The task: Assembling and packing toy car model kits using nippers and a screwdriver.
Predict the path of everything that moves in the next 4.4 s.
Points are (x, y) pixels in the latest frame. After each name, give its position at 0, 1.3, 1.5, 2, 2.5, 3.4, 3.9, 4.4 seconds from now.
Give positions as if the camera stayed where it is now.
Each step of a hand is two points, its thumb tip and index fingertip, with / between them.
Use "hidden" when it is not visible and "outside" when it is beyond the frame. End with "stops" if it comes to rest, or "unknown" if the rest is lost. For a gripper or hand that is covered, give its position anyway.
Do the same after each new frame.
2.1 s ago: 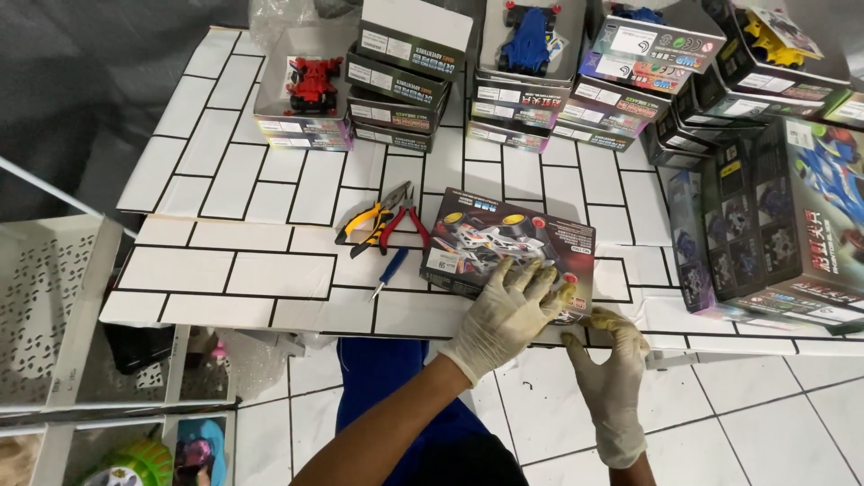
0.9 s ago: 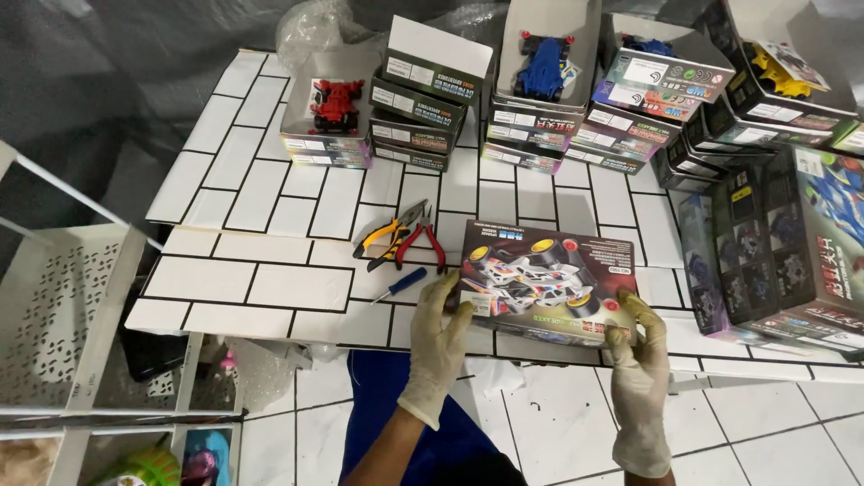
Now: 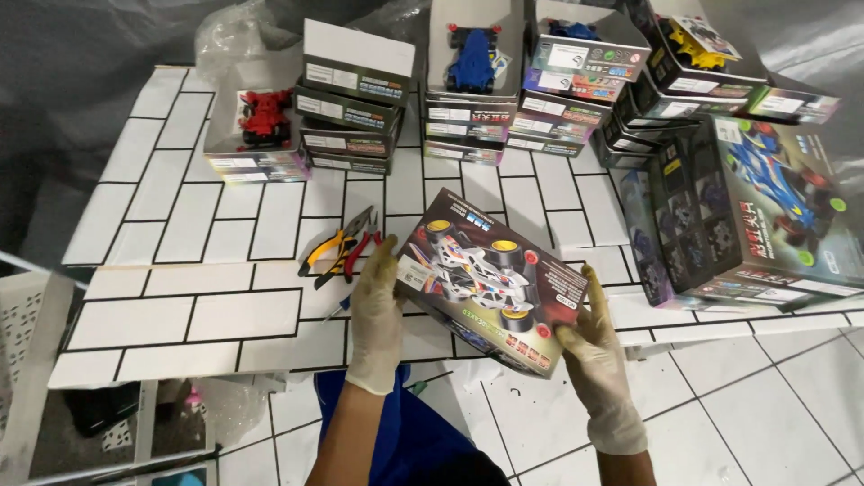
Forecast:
closed kit box with white race car art: (489, 281) (841, 186) (802, 173) stops
open gray cardboard box tray: (356, 59) (356, 59) (356, 59) (359, 55) (347, 60) (456, 274) (529, 277) (468, 274)
red toy car body shell: hidden (370, 17) (370, 17) (342, 13) (328, 24) (466, 223) (554, 254) (490, 249)
black toy car chassis: hidden hidden hidden hidden hidden (466, 232) (551, 260) (487, 256)
colorful sticker sheet: hidden hidden hidden hidden (358, 29) (471, 275) (538, 297) (476, 293)
left hand: (390, 256)/(392, 237) (808, 298)/(806, 219) (701, 264)/(696, 206) (320, 7)/(276, 21) (303, 27)/(312, 56) (345, 263)/(370, 235) (418, 268)/(408, 248) (367, 293)/(374, 249)
right hand: (559, 331)/(587, 266) outside outside (625, 312)/(632, 283) (544, 312)/(536, 286) (575, 213)/(543, 195) (613, 271)/(613, 253) (546, 258)/(549, 239)

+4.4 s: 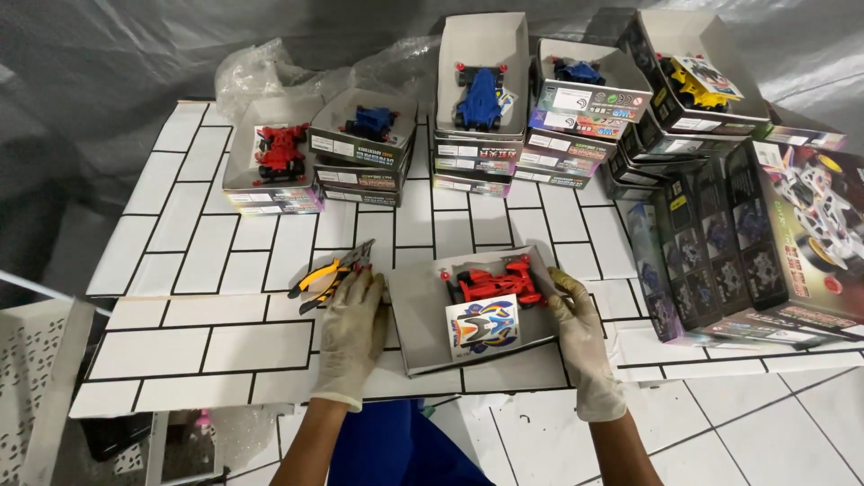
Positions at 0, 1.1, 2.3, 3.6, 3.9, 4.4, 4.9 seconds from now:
red toy car body shell: (497, 283) (491, 293) (511, 283) (453, 316) (455, 321) (436, 325) (442, 321)
black toy car chassis: (494, 289) (489, 300) (509, 289) (450, 323) (444, 324) (423, 329) (431, 325)
colorful sticker sheet: (483, 325) (455, 325) (465, 339) hidden (467, 338) stops
left hand: (376, 323)/(384, 280) (433, 334)/(445, 296) (453, 339)/(454, 314) (468, 328)/(452, 286) (474, 325)/(458, 280) (458, 326)/(445, 289) (465, 305)/(456, 259)
right hand: (553, 293)/(556, 273) (523, 319)/(524, 298) (552, 287)/(556, 276) (467, 268)/(474, 260) (474, 284)/(482, 283) (477, 312)/(473, 301) (467, 260)/(468, 267)

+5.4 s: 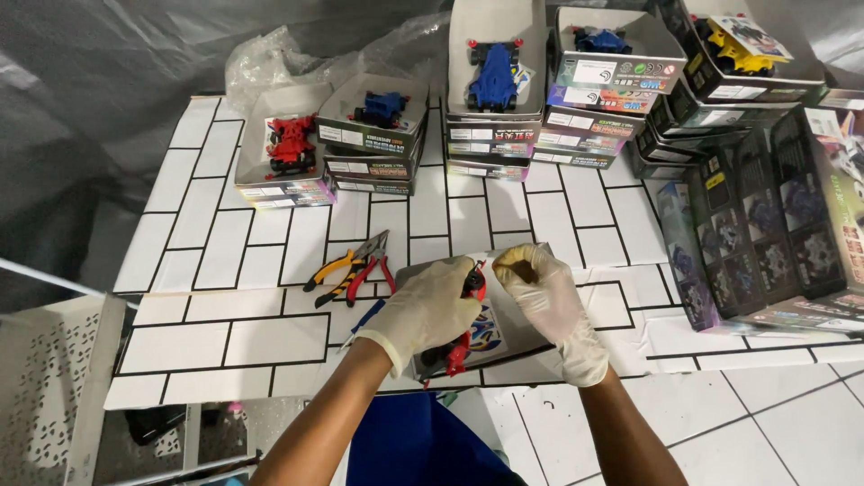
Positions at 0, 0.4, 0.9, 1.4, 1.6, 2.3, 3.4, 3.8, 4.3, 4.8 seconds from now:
red toy car body shell: (463, 321) (470, 328) (471, 318) (459, 323) (463, 323) (466, 314) (470, 300) (467, 297) stops
black toy car chassis: (451, 325) (452, 337) (454, 324) (444, 330) (447, 329) (453, 319) (457, 309) stops
left hand: (475, 306)/(473, 272) (478, 314)/(475, 276) (474, 313)/(476, 267) (457, 306)/(467, 276) (459, 312)/(456, 280) (476, 305)/(466, 266) (459, 289)/(453, 253) (460, 281)/(458, 257) (453, 290)/(434, 254) (456, 286)/(442, 256)
right hand: (499, 270)/(498, 267) (485, 275)/(492, 275) (497, 286)/(501, 273) (483, 291)/(484, 282) (484, 296)/(488, 283) (484, 299)/(493, 282) (454, 328)/(484, 245) (452, 320)/(478, 242) (456, 306)/(472, 249) (457, 297)/(457, 252)

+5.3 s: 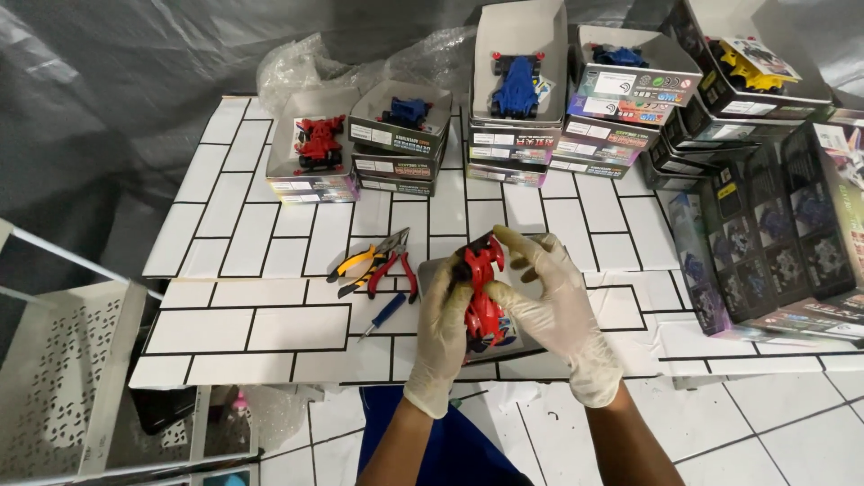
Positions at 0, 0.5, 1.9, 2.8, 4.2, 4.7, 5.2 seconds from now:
red toy car body shell: (482, 289) (483, 292) (471, 282) (440, 267) (463, 268) (468, 269) (472, 269)
black toy car chassis: (475, 294) (473, 292) (463, 290) (433, 277) (451, 284) stops
left hand: (469, 279)/(468, 252) (477, 286)/(479, 263) (446, 264)/(442, 248) (448, 278)/(435, 250) (476, 285)/(445, 248) (487, 286)/(456, 248) (488, 283)/(454, 243)
right hand: (482, 288)/(500, 234) (484, 280)/(489, 247) (505, 273)/(516, 262) (489, 305)/(487, 317) (485, 308)/(493, 299) (496, 300)/(495, 301) (505, 304)/(504, 304)

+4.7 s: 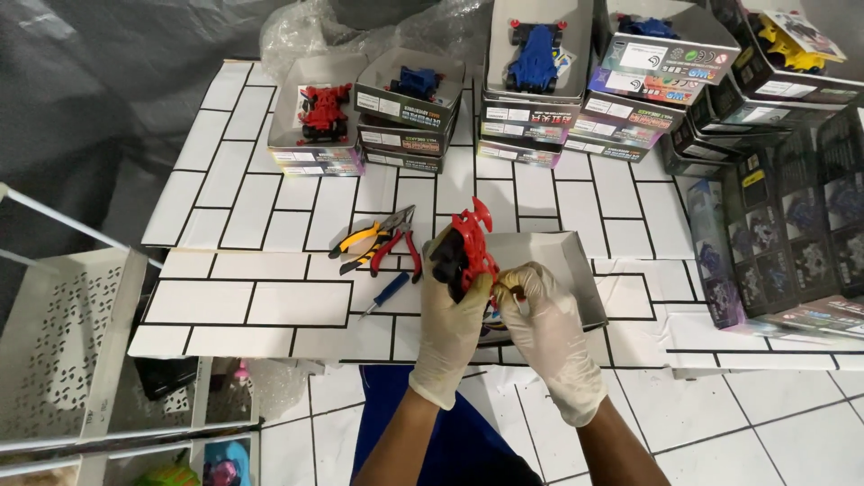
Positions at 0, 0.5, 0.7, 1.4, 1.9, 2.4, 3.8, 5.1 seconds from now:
red toy car body shell: (475, 251) (481, 250) (478, 248) (484, 245) (472, 230) (500, 261) (525, 259) (525, 259)
black toy car chassis: (455, 263) (461, 261) (456, 259) (460, 259) (440, 248) (469, 274) (442, 280) (390, 271)
left hand: (494, 269)/(463, 229) (494, 266)/(461, 223) (492, 270)/(467, 230) (497, 273)/(466, 224) (481, 258)/(456, 220) (495, 263)/(481, 233) (426, 265)/(436, 252) (432, 309)/(425, 288)
right hand: (502, 284)/(501, 285) (511, 288)/(510, 289) (504, 285)/(507, 281) (507, 290)/(505, 287) (523, 288)/(522, 284) (496, 292)/(509, 270) (473, 300)/(479, 285) (562, 246)/(554, 247)

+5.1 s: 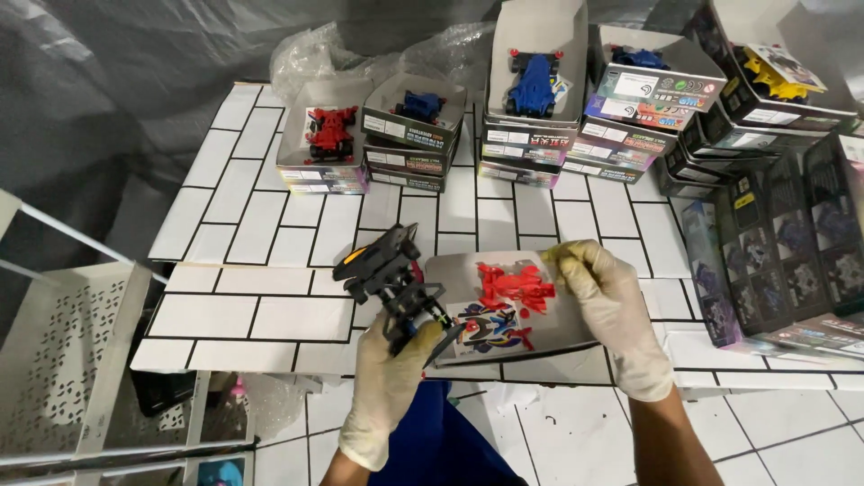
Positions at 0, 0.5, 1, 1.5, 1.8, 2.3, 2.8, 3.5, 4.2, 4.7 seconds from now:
black toy car chassis: (397, 286) (472, 275) (490, 274) (492, 271) (473, 286) (478, 295) (479, 282) stops
black toy wheel with metal axle: hidden hidden (469, 320) (430, 323) (424, 325) (451, 328) (473, 340) (457, 344) (483, 316) (495, 328)
black toy wheel: hidden (521, 306) (528, 304) (539, 298) (511, 300) hidden hidden hidden (540, 330) (560, 331)
left hand: (437, 324)/(431, 304) (510, 330)/(506, 287) (497, 325)/(493, 319) (434, 321)/(454, 311) (427, 340)/(448, 318) (470, 329)/(468, 298) (496, 348)/(484, 319) (481, 352)/(480, 326) (500, 308)/(497, 317) (524, 313)/(512, 310)
right hand: (564, 264)/(556, 265) (494, 315)/(481, 301) (504, 310)/(492, 306) (512, 308)/(506, 296) (481, 306)/(498, 302) (522, 297)/(505, 285) (509, 336)/(485, 322) (574, 317)/(538, 296) (512, 318)/(509, 298) (525, 312)/(531, 302)

